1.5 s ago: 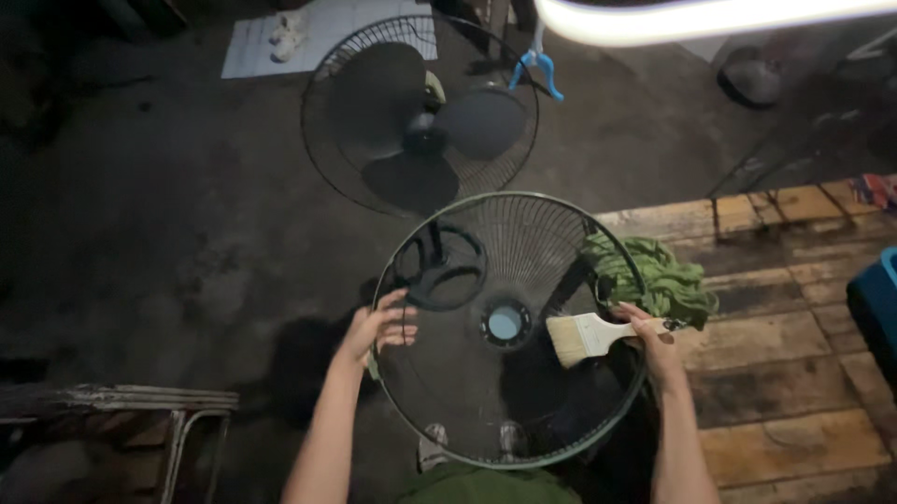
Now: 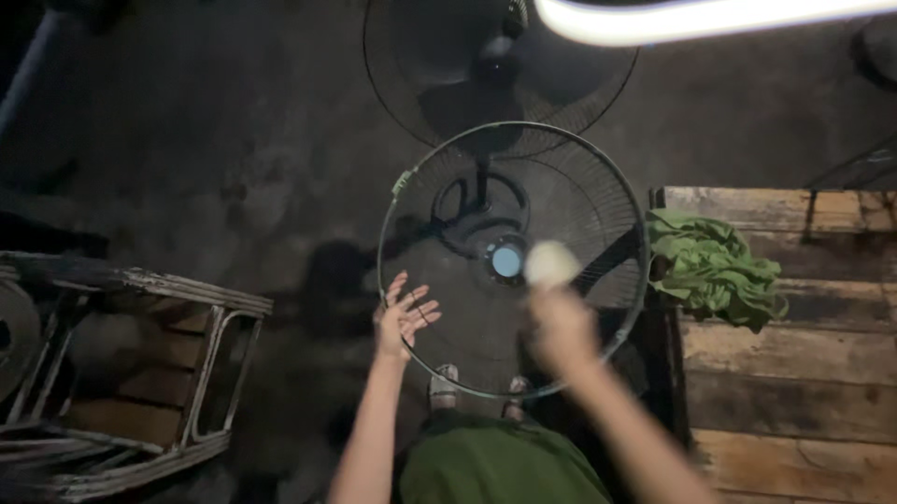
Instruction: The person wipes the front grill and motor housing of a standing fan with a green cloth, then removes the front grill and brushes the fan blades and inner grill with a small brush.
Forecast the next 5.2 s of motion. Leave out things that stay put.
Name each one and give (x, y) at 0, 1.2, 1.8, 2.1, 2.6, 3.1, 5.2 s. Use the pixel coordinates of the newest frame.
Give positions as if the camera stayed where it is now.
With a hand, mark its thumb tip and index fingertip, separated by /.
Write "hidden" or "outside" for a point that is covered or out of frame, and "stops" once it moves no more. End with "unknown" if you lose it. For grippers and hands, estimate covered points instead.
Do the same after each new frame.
round wire fan grill: (512, 260) (513, 296) (531, 301) (524, 291) (486, 253) (502, 286) (492, 286)
small white paintbrush: (551, 273) (609, 214) (517, 212) (542, 204) (530, 347) (432, 286) (559, 269)
left hand: (402, 302)/(403, 275) (394, 301)/(411, 291) (406, 295)/(424, 291) (402, 287)/(419, 280) (376, 279)/(392, 270) (395, 296)/(406, 283) (386, 292)/(400, 283)
right hand: (536, 311)/(530, 309) (613, 220)/(609, 221) (503, 256)/(500, 256) (516, 246)/(511, 242) (547, 336)/(543, 339) (470, 269)/(466, 272) (560, 280)/(557, 283)

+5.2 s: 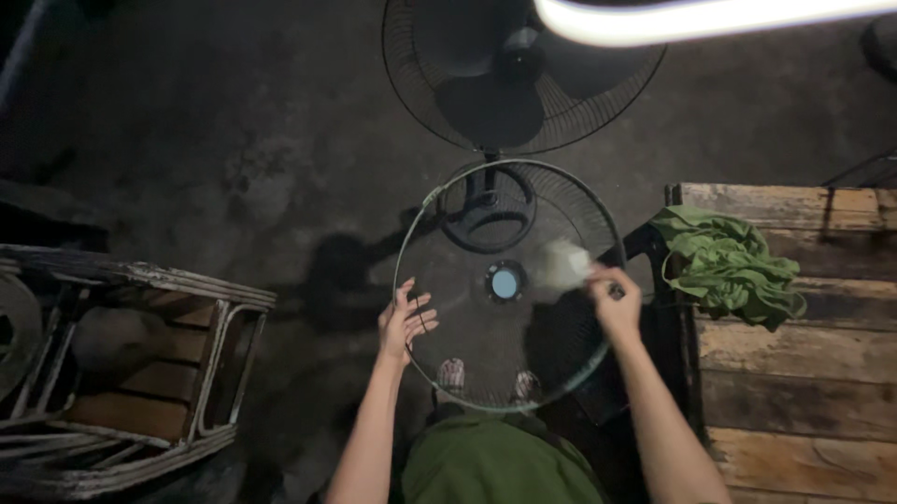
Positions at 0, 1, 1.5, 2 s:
round wire fan grill: (507, 284) (522, 295) (522, 290) (544, 316)
small white paintbrush: (577, 267) (492, 294) (451, 329) (485, 250)
left hand: (401, 290)/(413, 280) (435, 288)/(439, 280) (419, 285)/(430, 277) (420, 292)/(436, 290)
right hand: (578, 279)/(575, 281) (534, 313)/(533, 303) (480, 328)/(473, 328) (498, 290)/(494, 294)

